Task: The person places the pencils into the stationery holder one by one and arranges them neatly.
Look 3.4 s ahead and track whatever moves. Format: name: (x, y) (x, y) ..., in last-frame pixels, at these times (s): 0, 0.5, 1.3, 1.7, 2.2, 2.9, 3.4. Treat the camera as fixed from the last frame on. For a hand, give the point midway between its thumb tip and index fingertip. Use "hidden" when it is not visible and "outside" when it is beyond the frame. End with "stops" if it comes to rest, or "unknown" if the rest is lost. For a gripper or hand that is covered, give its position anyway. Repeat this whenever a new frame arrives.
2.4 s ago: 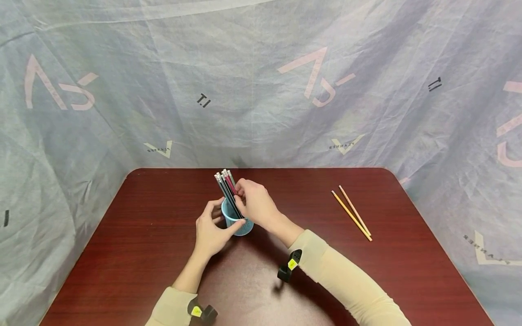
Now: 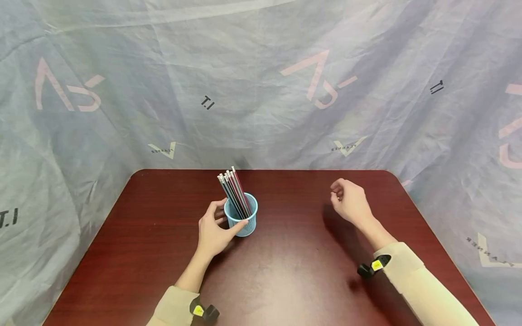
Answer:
yellow pencil: (352, 214) (352, 214) (346, 210) (345, 212) (342, 210) (324, 191) (304, 178)
right hand: (335, 190) (350, 206) (349, 209) (348, 211) (345, 208) (323, 184) (301, 169)

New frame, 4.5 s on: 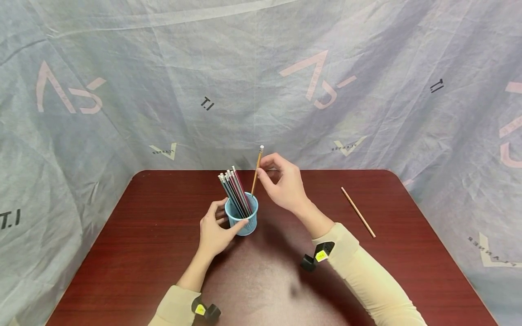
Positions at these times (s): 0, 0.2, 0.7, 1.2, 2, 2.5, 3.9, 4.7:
yellow pencil: (257, 173) (253, 177) (245, 187) (241, 193) stops
right hand: (261, 168) (257, 172) (247, 181) (244, 187) (244, 191) (260, 184) (331, 185) (352, 195)

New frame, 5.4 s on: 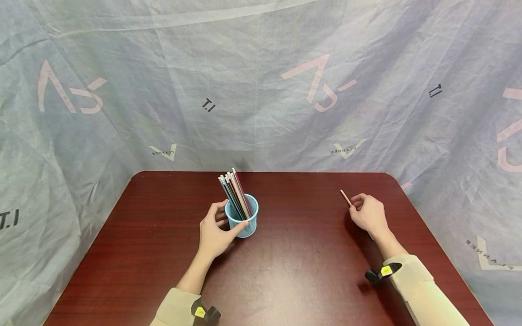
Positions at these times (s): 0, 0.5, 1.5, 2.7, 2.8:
light wooden pencil: (356, 211) (356, 211) (348, 207) (309, 182) (305, 181)
right hand: (355, 203) (356, 206) (349, 203) (310, 181) (306, 179)

